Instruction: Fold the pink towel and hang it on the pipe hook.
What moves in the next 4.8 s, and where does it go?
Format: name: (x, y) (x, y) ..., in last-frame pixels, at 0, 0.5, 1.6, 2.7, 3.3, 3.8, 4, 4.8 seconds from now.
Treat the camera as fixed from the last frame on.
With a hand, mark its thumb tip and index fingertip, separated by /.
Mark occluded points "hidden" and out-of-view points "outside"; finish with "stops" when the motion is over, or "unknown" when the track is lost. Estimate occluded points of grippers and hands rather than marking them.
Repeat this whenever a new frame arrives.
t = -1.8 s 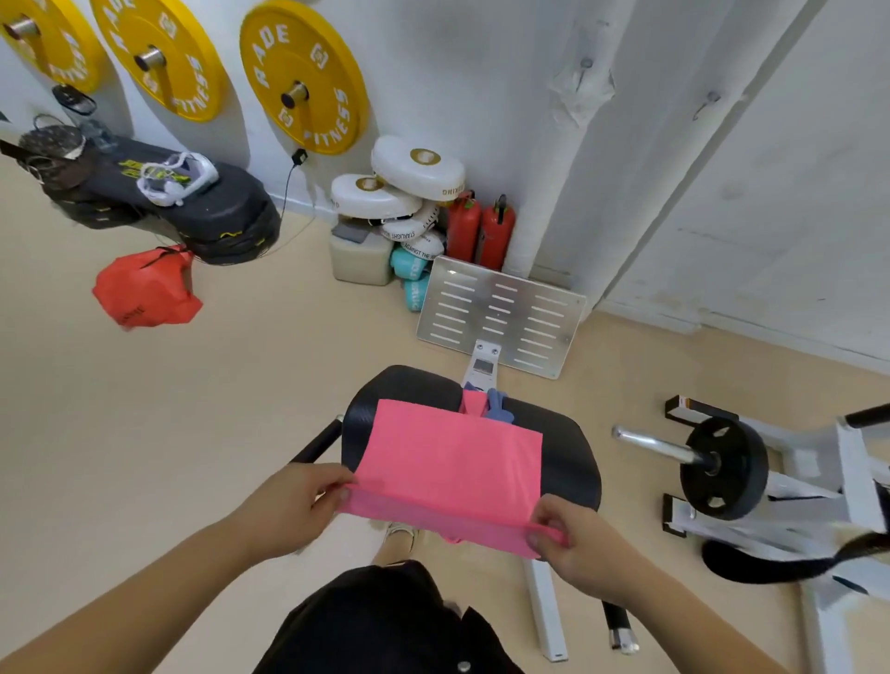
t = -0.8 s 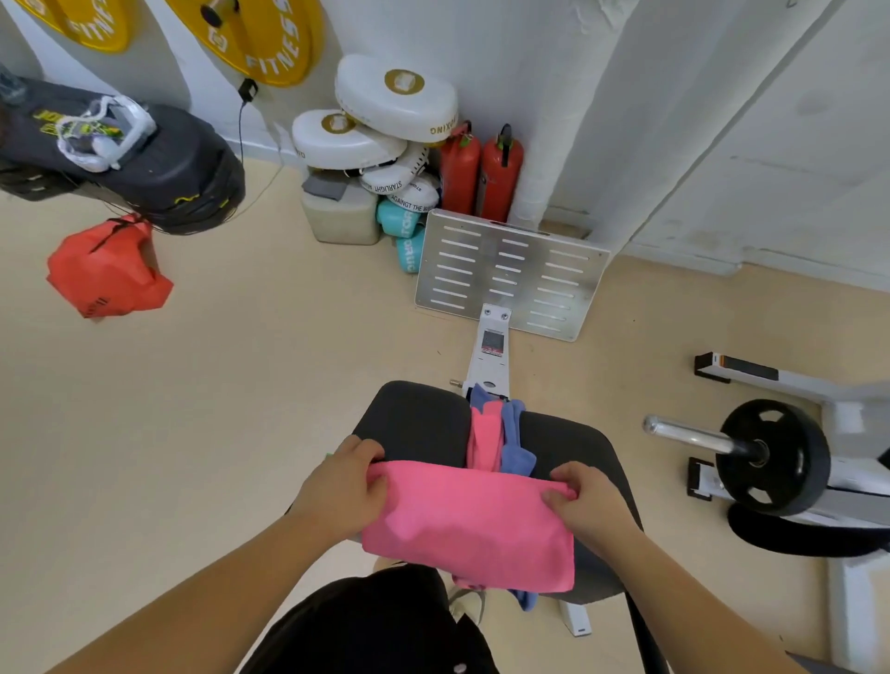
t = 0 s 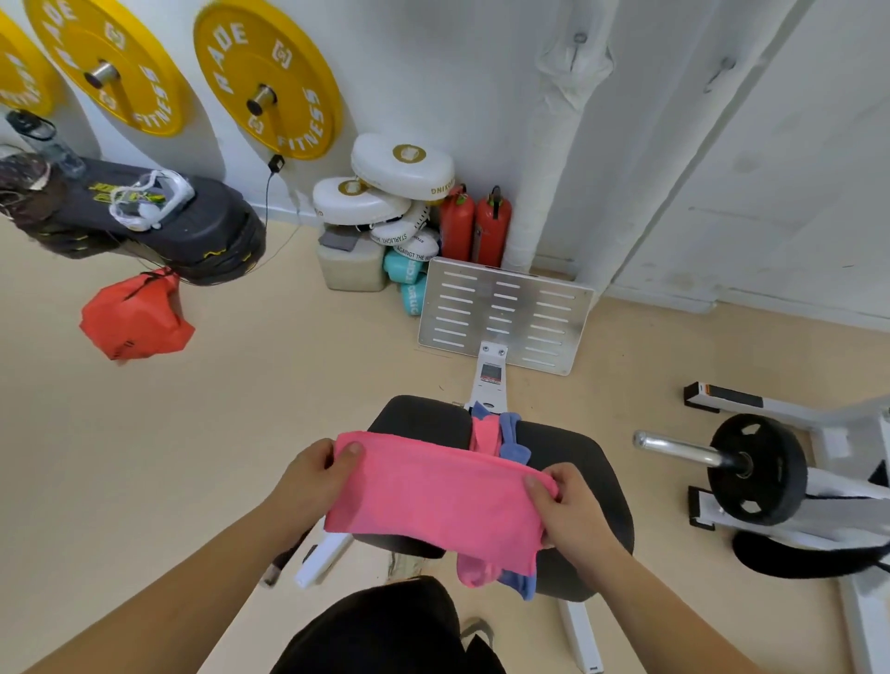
pink towel: (438, 497) (401, 464) (416, 461) (434, 464) (440, 458) (348, 482) (197, 467) (23, 112)
left hand: (354, 444)/(351, 469) (376, 417)/(364, 424) (406, 468)/(394, 455) (434, 471)/(413, 451) (423, 476)/(441, 437) (291, 526)/(288, 463) (127, 506)/(145, 443) outside
right hand: (529, 478)/(537, 486) (460, 450)/(458, 440) (408, 490)/(431, 437) (469, 498)/(468, 449) (445, 480)/(451, 451) (383, 493)/(400, 445) (235, 461)/(251, 426) (62, 88)/(78, 73)

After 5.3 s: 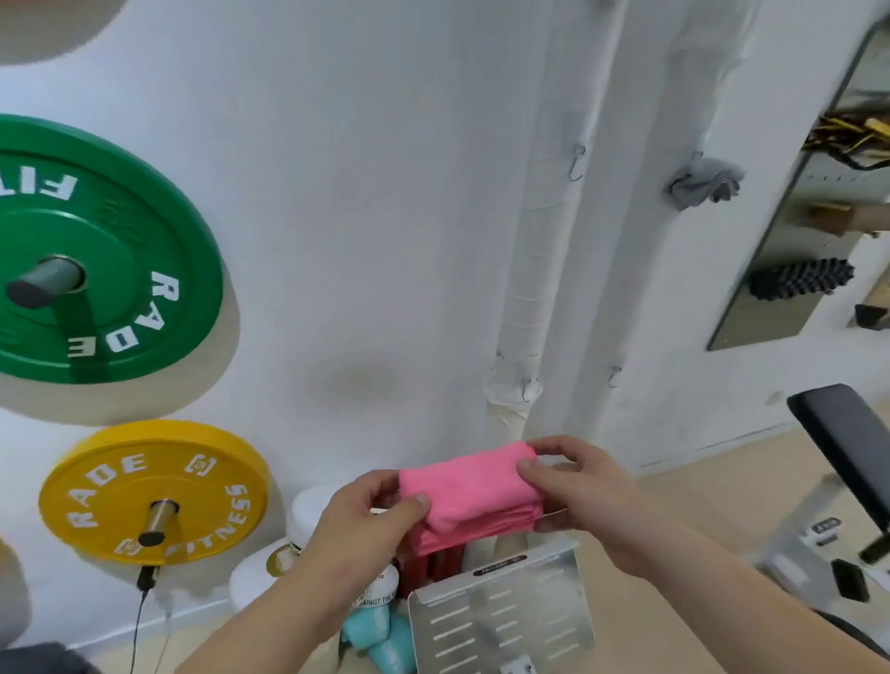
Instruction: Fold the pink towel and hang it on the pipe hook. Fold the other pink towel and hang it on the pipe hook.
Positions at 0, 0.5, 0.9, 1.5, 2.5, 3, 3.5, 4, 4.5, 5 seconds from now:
pink towel: (470, 496) (520, 312) (575, 204) (574, 179) (580, 190) (577, 182) stops
left hand: (427, 501)/(425, 483) (488, 299)/(482, 288) (549, 187)/(542, 178) (557, 166)/(558, 160) (571, 178)/(585, 157) (552, 166)/(553, 152) (528, 257)/(532, 239) (542, 453)/(555, 441) outside outside
right hand: (520, 467)/(521, 456) (554, 290)/(561, 282) (610, 176)/(615, 169) (607, 164)/(595, 171) (599, 152)/(583, 181) (623, 141)/(613, 157) (609, 238)/(605, 230) (593, 453)/(589, 469) outside outside

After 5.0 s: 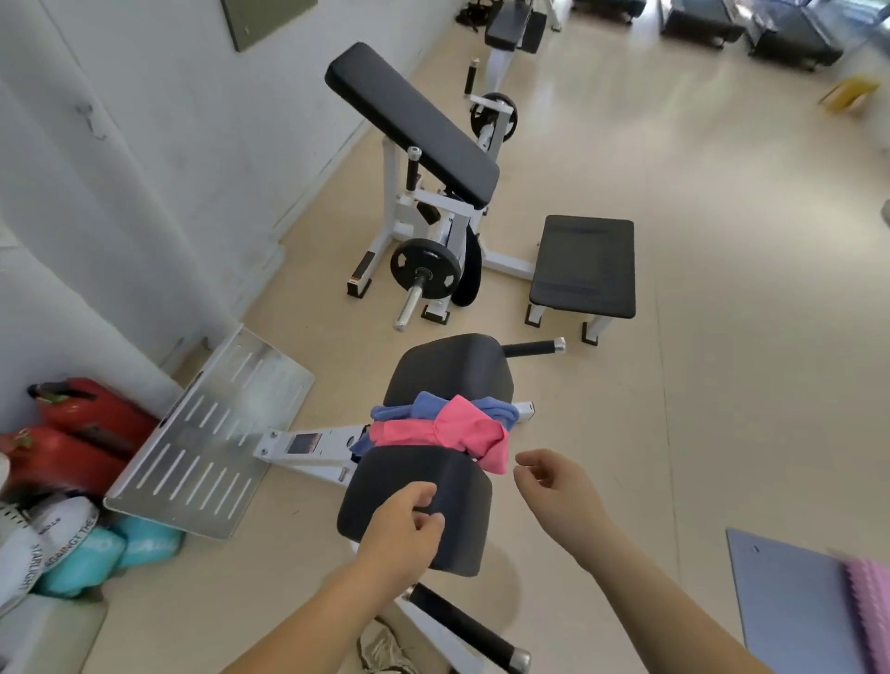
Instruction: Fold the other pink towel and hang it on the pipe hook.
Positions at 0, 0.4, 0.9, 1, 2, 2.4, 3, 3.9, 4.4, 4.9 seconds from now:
pink towel: (451, 432) (453, 445) (429, 448) (427, 446) (461, 462) (408, 456) (303, 394) (403, 483) (425, 477) (461, 499)
left hand: (437, 515)/(435, 482) (444, 460)/(437, 441) (487, 486)/(470, 473) (501, 485)/(482, 469) (863, 605)/(889, 579) (585, 469)/(602, 533) (559, 415)/(566, 429) (561, 540)/(570, 546) (386, 515)/(394, 505) (326, 516)/(332, 511)
right hand: (522, 471)/(514, 464) (497, 416)/(490, 423) (500, 423)/(515, 428) (505, 422)/(521, 425) (782, 445)/(791, 463) (683, 275)/(679, 273) (601, 239)/(605, 234) (566, 363)/(577, 375) (430, 359)/(440, 368) (364, 391)/(374, 396)

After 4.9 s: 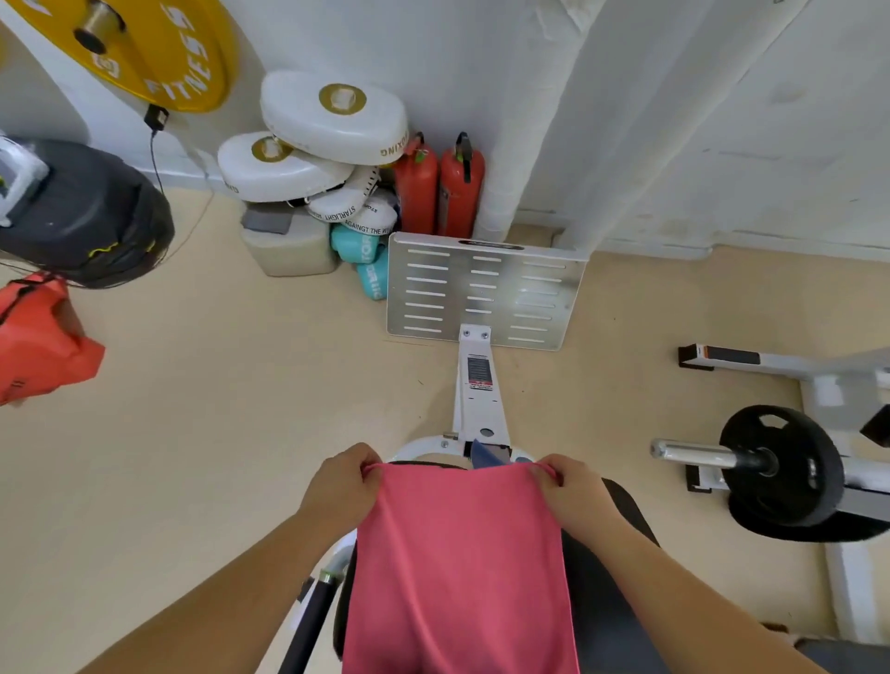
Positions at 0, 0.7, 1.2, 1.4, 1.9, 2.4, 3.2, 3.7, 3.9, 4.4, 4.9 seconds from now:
pink towel: (462, 570) (462, 550) (469, 555) (478, 592) outside outside outside outside outside outside outside
left hand: (372, 469)/(380, 473) (397, 482)/(405, 479) (378, 474)/(375, 465) (374, 520)/(369, 516) outside outside outside outside outside outside outside
right hand: (534, 468)/(530, 486) (523, 478)/(523, 488) (563, 476)/(570, 472) (610, 516)/(620, 511) outside outside outside outside outside outside outside

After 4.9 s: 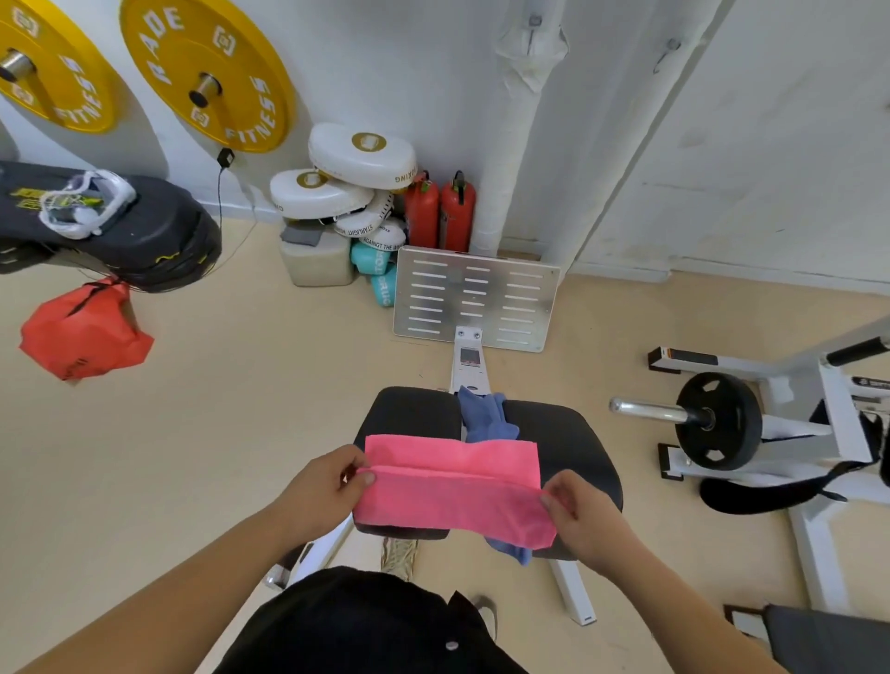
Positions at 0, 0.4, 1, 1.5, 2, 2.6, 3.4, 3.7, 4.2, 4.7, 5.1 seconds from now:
pink towel: (452, 488) (449, 476) (440, 460) (356, 453) (389, 448) (390, 455) (413, 456) (433, 458) (413, 548) (329, 555) (29, 316)
left hand: (367, 473)/(366, 479) (368, 437)/(363, 441) (368, 428)/(358, 434) (296, 408)/(281, 417) (431, 438)/(425, 432) (367, 456)/(357, 449) (418, 464)/(391, 445) (434, 467)/(422, 448) (398, 572)/(404, 526) (264, 586)/(283, 519) outside
right hand: (546, 498)/(545, 503) (524, 438)/(520, 444) (515, 440)/(518, 441) (432, 431)/(435, 424) (445, 461)/(431, 449) (399, 479)/(405, 432) (450, 489)/(428, 452) (440, 467)/(454, 419) (428, 575)/(455, 539) (362, 563)/(394, 531) (87, 323)/(105, 264)

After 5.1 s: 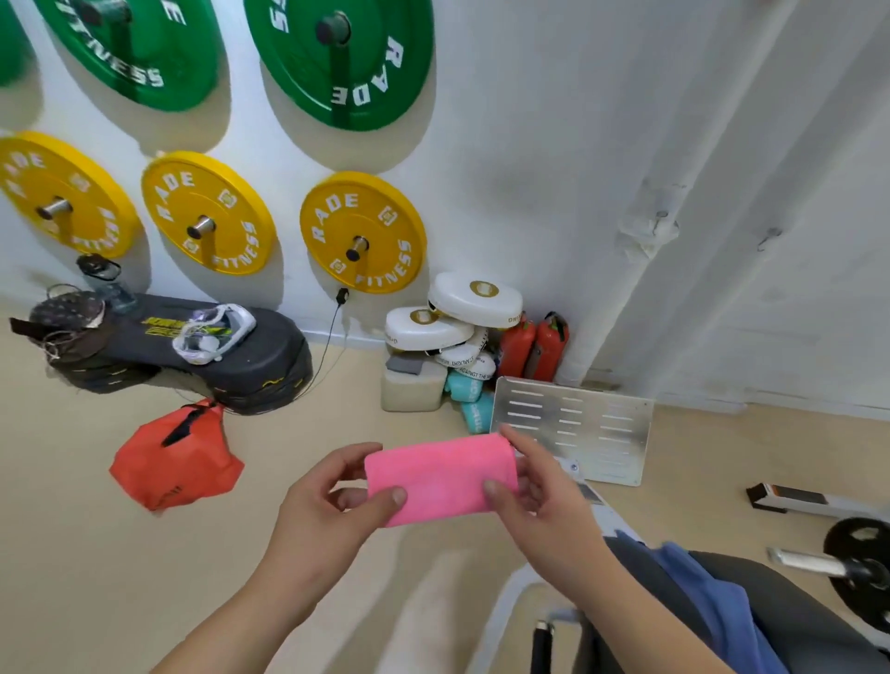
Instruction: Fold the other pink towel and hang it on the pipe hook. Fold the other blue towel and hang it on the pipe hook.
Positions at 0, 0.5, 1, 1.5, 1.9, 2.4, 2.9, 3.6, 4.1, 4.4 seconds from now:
pink towel: (441, 479) (522, 313) (617, 194) (653, 210) (660, 224) (650, 243) (646, 249) (655, 229) stops
left hand: (399, 502)/(387, 455) (474, 295)/(482, 262) (587, 170)/(587, 156) (627, 189)/(629, 179) (644, 203)/(645, 196) (637, 221)/(641, 219) (641, 236)/(655, 225) (642, 207)/(653, 199) (635, 209)/(657, 200) (617, 281)/(644, 283)
right hand: (486, 486)/(499, 430) (561, 300)/(575, 271) (662, 170)/(666, 159) (682, 189)/(690, 182) (685, 205)/(689, 196) (669, 221)/(671, 225) (674, 231)/(661, 231) (688, 206)/(685, 204) (686, 223)/(683, 221) (642, 306)/(645, 310)

